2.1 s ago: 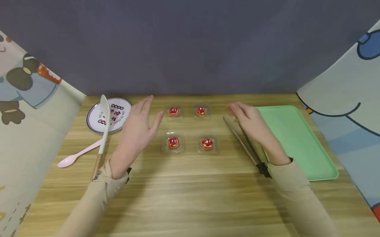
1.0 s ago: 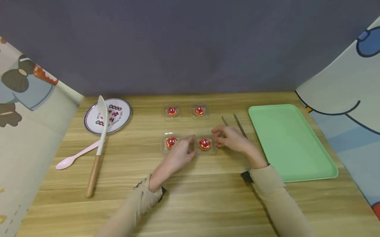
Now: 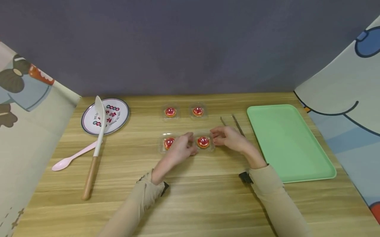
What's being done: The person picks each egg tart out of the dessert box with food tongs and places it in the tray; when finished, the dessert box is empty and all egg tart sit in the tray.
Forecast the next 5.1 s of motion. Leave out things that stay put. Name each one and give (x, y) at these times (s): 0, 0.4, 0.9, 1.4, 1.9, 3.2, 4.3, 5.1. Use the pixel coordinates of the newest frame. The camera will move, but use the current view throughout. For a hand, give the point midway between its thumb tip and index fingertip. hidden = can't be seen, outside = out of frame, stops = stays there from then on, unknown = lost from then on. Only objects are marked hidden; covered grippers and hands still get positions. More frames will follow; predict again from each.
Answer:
clear plastic dessert box lid: (203, 142) (202, 141) (202, 140) (201, 139) (200, 135) (225, 150) (226, 160) (230, 157)
left hand: (197, 142) (197, 143) (196, 142) (194, 141) (194, 136) (217, 146) (220, 159) (197, 141)
right hand: (214, 136) (213, 137) (212, 137) (211, 136) (211, 131) (239, 145) (234, 152) (230, 141)

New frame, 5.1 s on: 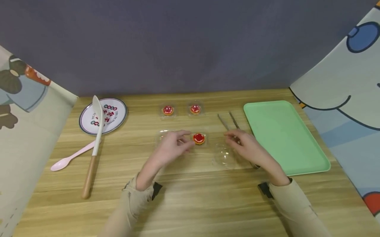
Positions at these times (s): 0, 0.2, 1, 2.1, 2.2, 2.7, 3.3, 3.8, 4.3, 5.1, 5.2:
left hand: (194, 138) (174, 130) (156, 140) (159, 142) stops
right hand: (227, 138) (219, 133) (183, 130) (177, 134) stops

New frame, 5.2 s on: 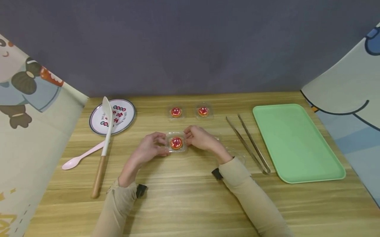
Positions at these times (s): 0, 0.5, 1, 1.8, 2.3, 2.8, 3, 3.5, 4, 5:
clear plastic dessert box lid: (176, 142) (176, 142) (176, 142) (176, 144) (175, 144) (175, 145) (175, 144) (175, 143) (173, 145) (142, 135)
left hand: (168, 145) (168, 144) (168, 145) (167, 146) (167, 147) (168, 146) (167, 146) (167, 146) (165, 147) (131, 134)
right hand: (186, 137) (185, 138) (185, 139) (185, 136) (184, 136) (185, 139) (184, 138) (184, 137) (182, 136) (151, 128)

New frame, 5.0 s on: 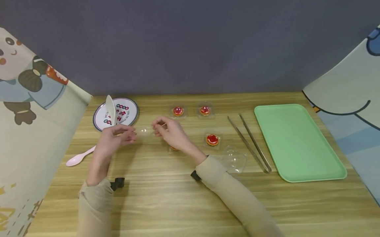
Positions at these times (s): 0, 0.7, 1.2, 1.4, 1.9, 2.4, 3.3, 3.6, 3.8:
clear plastic dessert box lid: (145, 132) (139, 138) (139, 138) (139, 138) (138, 140) (138, 140) (138, 140) (138, 140) hidden
left hand: (134, 131) (130, 137) (129, 138) (129, 138) (125, 136) (136, 125) (162, 118) (166, 116) (168, 116)
right hand: (154, 127) (147, 134) (143, 136) (143, 136) (147, 130) (161, 112) (187, 100) stops

